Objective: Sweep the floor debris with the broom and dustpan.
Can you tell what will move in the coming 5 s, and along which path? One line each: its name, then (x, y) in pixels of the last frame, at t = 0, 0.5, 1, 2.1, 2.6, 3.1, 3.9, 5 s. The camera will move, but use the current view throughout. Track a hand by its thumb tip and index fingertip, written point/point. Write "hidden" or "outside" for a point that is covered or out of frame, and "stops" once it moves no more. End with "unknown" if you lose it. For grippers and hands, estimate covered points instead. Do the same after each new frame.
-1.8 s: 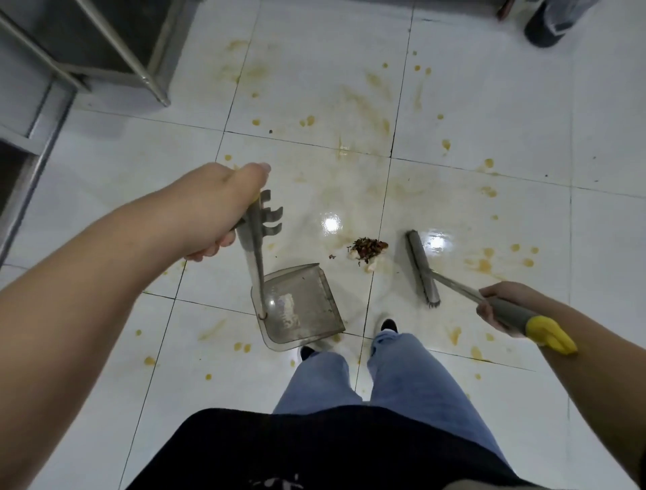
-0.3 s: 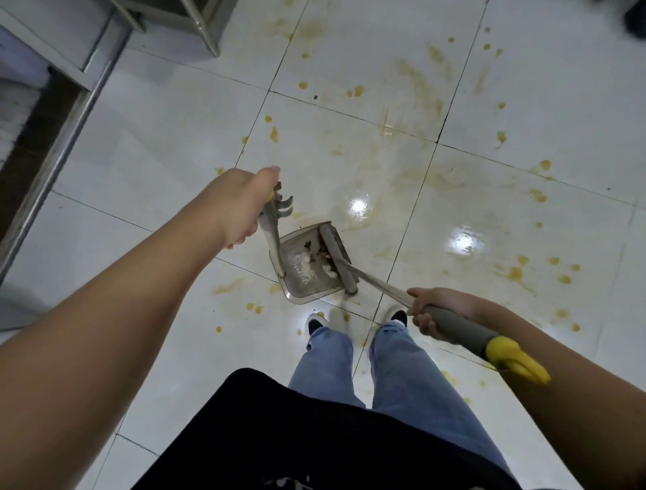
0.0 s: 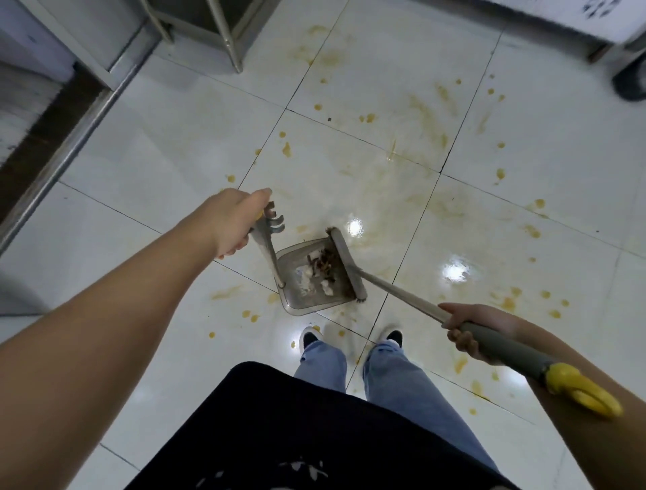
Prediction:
gray long-handled dustpan: (310, 276) (264, 287) (292, 310) (387, 443) (417, 454) (476, 392) (553, 423) (525, 300)
gray broom with yellow handle tip: (414, 301) (400, 303) (405, 288) (554, 409) (588, 385) (593, 302) (550, 250) (468, 229)
pile of dark scraps and white paper bits: (321, 269) (250, 286) (294, 337) outside outside outside outside outside
left hand: (266, 190)/(264, 223) (127, 258)/(151, 269) (176, 382)/(203, 369) outside outside outside (541, 463)/(562, 472) (522, 370)/(522, 371)
right hand: (441, 328)/(426, 312) (417, 319)/(421, 314) (421, 298)/(425, 300) (563, 403)/(572, 409) (601, 385)/(619, 392) (612, 303)/(626, 302) (571, 253)/(577, 248) (487, 227)/(493, 226)

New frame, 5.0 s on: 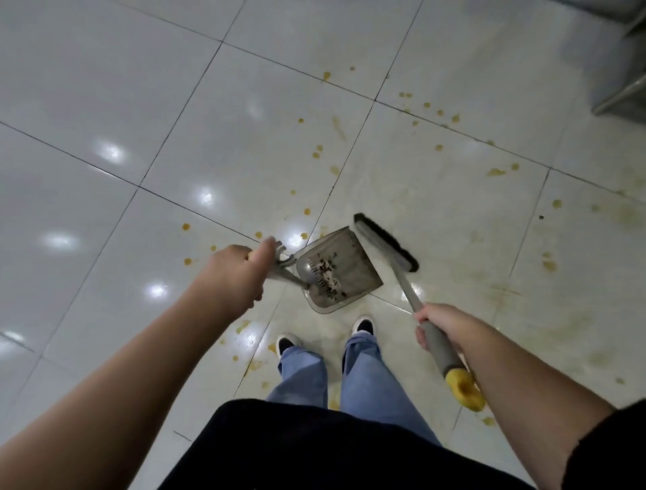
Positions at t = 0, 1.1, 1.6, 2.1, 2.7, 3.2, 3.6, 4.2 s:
gray long-handled dustpan: (333, 271) (310, 293) (302, 301) (291, 309) (267, 328) (235, 342) (289, 440) outside
gray broom with yellow handle tip: (412, 297) (381, 317) (438, 284) (401, 301) (374, 308) (385, 343) (454, 459) outside
pile of dark scraps and white paper bits: (328, 278) (305, 300) (293, 306) (285, 313) (262, 334) (225, 345) (276, 440) outside
left hand: (266, 243)/(265, 260) (294, 206)/(278, 249) (283, 224)/(265, 266) (263, 229)/(253, 274) (218, 260)/(210, 309) (229, 293)/(229, 312) (303, 370)/(289, 384) outside
right hand: (416, 318)/(417, 322) (385, 329)/(392, 337) (434, 300)/(443, 304) (423, 319)/(413, 302) (383, 324)/(387, 326) (394, 380)/(393, 352) (451, 474)/outside outside

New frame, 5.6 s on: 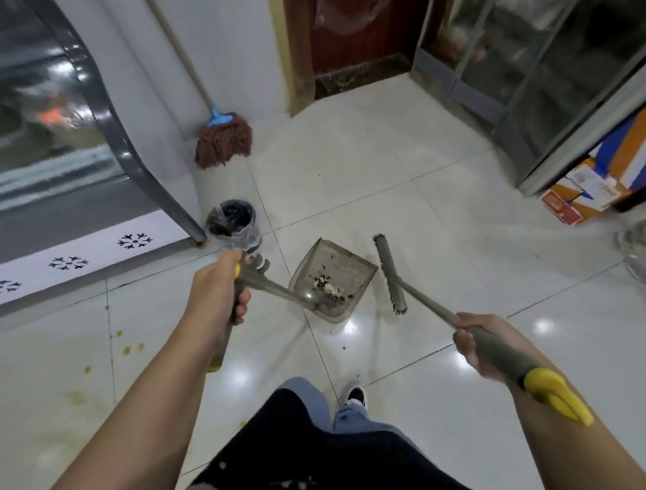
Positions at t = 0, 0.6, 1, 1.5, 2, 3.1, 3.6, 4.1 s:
gray long-handled dustpan: (329, 283) (290, 107) (272, 93) (299, 82) (356, 100) (379, 112) (366, 128) (355, 140)
gray broom with yellow handle tip: (440, 311) (377, 113) (340, 80) (320, 66) (345, 74) (404, 70) (412, 66) (405, 63)
pile of dark scraps and white paper bits: (327, 288) (289, 112) (270, 98) (302, 84) (360, 102) (382, 114) (369, 130) (356, 143)
left hand: (238, 249)/(253, 267) (247, 101)/(254, 114) (239, 90)/(248, 100) (279, 87)/(290, 100) (334, 117)/(344, 132) (420, 125)/(422, 131) (411, 128)/(427, 121) (407, 148)/(417, 137)
right hand: (447, 321)/(456, 326) (389, 120)/(392, 118) (348, 82)/(351, 76) (328, 67)/(327, 60) (350, 72)/(352, 64) (407, 68)/(408, 60) (417, 63)/(415, 57) (415, 58)/(410, 55)

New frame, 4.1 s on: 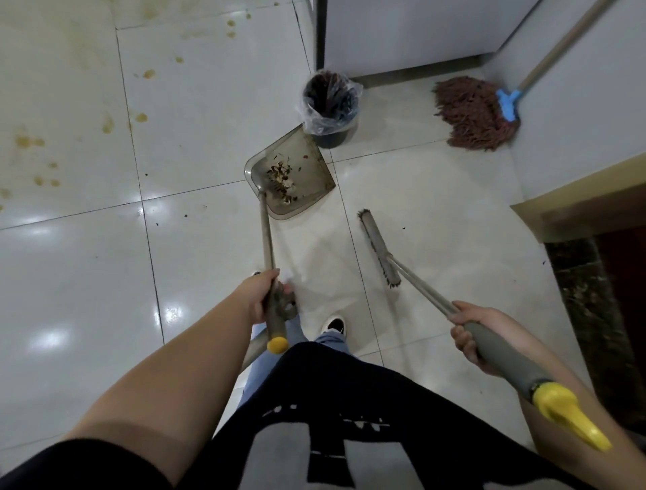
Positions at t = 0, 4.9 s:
gray broom with yellow handle tip: (434, 297) (123, 144)
right hand: (444, 319)/(449, 307) (131, 138)/(129, 152)

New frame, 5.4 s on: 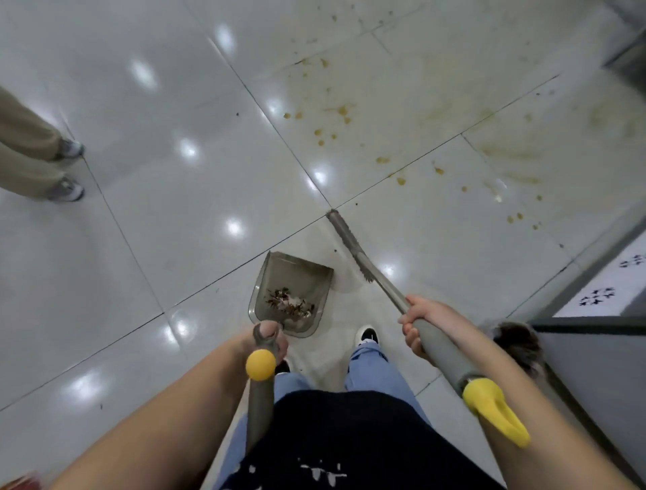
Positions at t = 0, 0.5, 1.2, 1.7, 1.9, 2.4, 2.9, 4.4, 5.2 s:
gray long-handled dustpan: hidden (297, 296) outside outside outside (418, 482) hidden outside outside
gray broom with yellow handle tip: (398, 299) (412, 369) outside outside outside outside outside outside outside
pile of dark scraps and white paper bits: hidden (292, 304) outside outside outside (407, 478) hidden outside outside
right hand: (403, 323)/(394, 295) (415, 410)/(420, 363) outside outside outside outside outside outside outside

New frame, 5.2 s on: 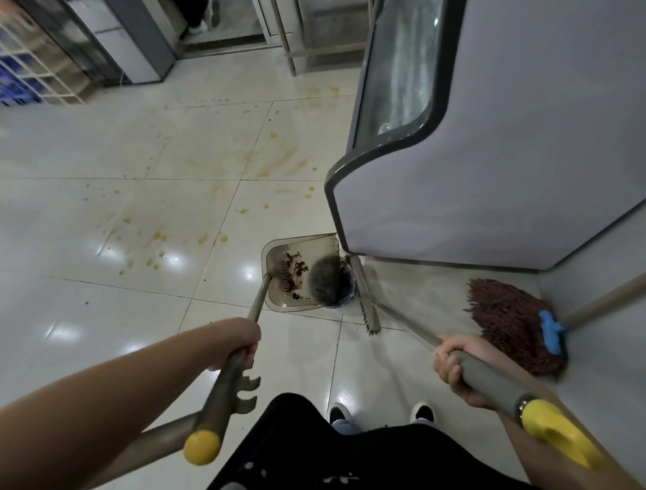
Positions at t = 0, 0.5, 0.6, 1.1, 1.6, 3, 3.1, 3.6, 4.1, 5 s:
gray long-handled dustpan: (297, 273) (323, 271) (328, 269) (337, 260) (343, 259) (350, 261) (348, 261) (343, 260) (339, 262) (324, 269)
gray broom with yellow handle tip: (422, 333) (443, 348) (442, 352) (439, 354) (444, 356) (445, 356) (443, 354) (443, 347) (435, 348) (406, 359)
pile of dark scraps and white paper bits: (293, 273) (322, 271) (327, 268) (338, 257) (346, 257) (354, 257) (350, 257) (347, 255) (339, 259) (311, 303)
left hand: (250, 341)/(251, 349) (262, 329)/(263, 333) (261, 324)/(262, 332) (270, 310)/(270, 314) (273, 315)/(273, 329) (260, 304)/(244, 337) (261, 306)/(248, 335) (248, 320)/(234, 349) (246, 341)/(232, 371) (229, 376)/(213, 409)
right hand: (428, 351)/(445, 354) (450, 368)/(464, 367) (449, 373)/(462, 373) (446, 371)/(454, 374) (453, 383)/(469, 385) (455, 370)/(466, 368) (453, 368)/(465, 367) (473, 371)/(467, 363) (433, 350)/(462, 362) (418, 366)/(434, 365)

